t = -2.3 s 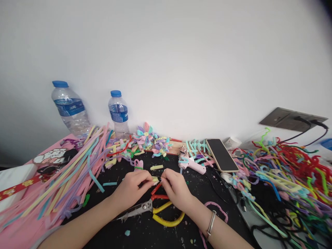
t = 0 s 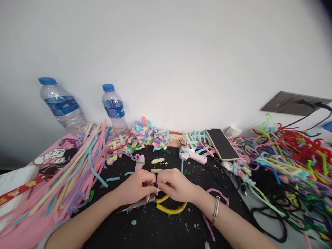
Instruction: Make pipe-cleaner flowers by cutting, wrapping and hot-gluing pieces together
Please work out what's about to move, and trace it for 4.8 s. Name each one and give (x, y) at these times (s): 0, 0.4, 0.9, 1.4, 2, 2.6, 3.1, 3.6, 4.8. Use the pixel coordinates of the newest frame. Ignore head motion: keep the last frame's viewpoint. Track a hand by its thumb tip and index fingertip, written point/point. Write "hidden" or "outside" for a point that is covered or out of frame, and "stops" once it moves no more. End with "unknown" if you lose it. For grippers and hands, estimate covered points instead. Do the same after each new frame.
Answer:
folded pale yellow pipe-cleaner piece: (159, 183) (158, 188) (160, 183) (159, 176) (158, 174) (160, 171) (160, 170) (160, 172) (162, 172)
left hand: (156, 189)/(151, 194) (163, 193)/(152, 194) (162, 187)/(150, 189) (161, 176)/(153, 183) (157, 172)/(149, 182) (156, 169)/(158, 178) (157, 170)/(157, 177) (156, 168)/(157, 177) (158, 174)/(159, 179)
right hand: (158, 183)/(163, 192) (159, 186)/(171, 191) (162, 173)/(171, 178) (163, 170)/(170, 177) (163, 170)/(171, 177) (166, 165)/(172, 174) (165, 166)/(172, 175) (162, 172)/(165, 181) (169, 163)/(171, 172)

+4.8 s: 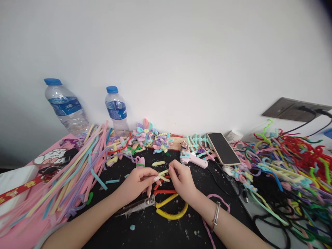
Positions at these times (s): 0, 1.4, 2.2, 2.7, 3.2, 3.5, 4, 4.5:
folded pale yellow pipe-cleaner piece: (162, 176) (155, 159) (169, 188) (156, 160) (159, 165) stops
pale pink hot glue gun: (189, 158) (194, 153) (195, 152) (202, 154) (185, 168) stops
left hand: (159, 177)/(159, 182) (151, 164)/(152, 169) (162, 185)/(164, 193) (151, 165)/(153, 171) (153, 169)/(155, 175) (155, 169)/(157, 176) (155, 170)/(157, 176) (153, 169)/(154, 175)
right hand: (170, 166)/(172, 176) (200, 160)/(200, 148) (201, 159)/(200, 147) (193, 160)/(191, 155) (178, 176)/(173, 168) (178, 176)/(173, 167) (178, 176)/(173, 167) (179, 174)/(175, 166)

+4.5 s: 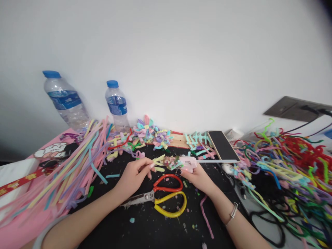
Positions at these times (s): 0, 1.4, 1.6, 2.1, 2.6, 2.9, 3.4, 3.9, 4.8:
folded pale yellow pipe-cleaner piece: (158, 160) (155, 157) (157, 159) (159, 162) (158, 161) (158, 160) (158, 159) (155, 157) (164, 171)
left hand: (153, 164)/(154, 170) (149, 161)/(152, 165) (151, 163)/(153, 168) (153, 165)/(155, 171) (152, 164)/(154, 169) (152, 164)/(154, 169) (151, 163)/(153, 167) (149, 160)/(151, 164) (160, 171)/(160, 177)
right hand: (179, 170)/(175, 162) (181, 168)/(180, 163) (181, 168)/(180, 163) (178, 172)/(174, 166) (179, 171)/(175, 164) (179, 171)/(175, 166) (181, 170)/(178, 168) (185, 163)/(184, 163) (171, 174)/(168, 163)

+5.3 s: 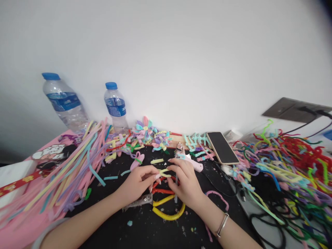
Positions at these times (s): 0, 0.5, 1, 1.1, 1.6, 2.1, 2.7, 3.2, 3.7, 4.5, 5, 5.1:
right hand: (171, 175)/(167, 170) (172, 174)/(168, 172) (171, 174)/(168, 173) (172, 174)/(168, 173) (172, 174)/(168, 173) (172, 174)/(168, 174) (170, 175)/(167, 177) stops

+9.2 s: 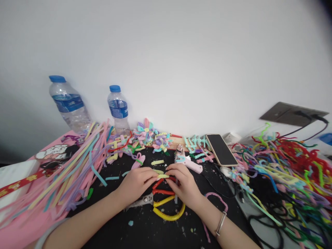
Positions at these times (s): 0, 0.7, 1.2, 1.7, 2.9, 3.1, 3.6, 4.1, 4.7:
folded pale yellow pipe-cleaner piece: (162, 176) (160, 175) (162, 168) (160, 167) stops
left hand: (157, 175)/(159, 179) (156, 173)/(158, 177) (153, 170)/(157, 169) (151, 171)/(153, 171) (150, 167)/(156, 164) (150, 168)/(156, 166) (150, 167)/(156, 166) (149, 166)/(156, 165) (150, 167)/(155, 169)
right hand: (169, 178)/(165, 176) (170, 176)/(165, 177) (171, 173)/(168, 174) (169, 167)/(165, 167) (168, 170)/(163, 165) (169, 171)/(164, 169) (168, 172)/(164, 169) (169, 171)/(164, 167) (168, 172)/(163, 170)

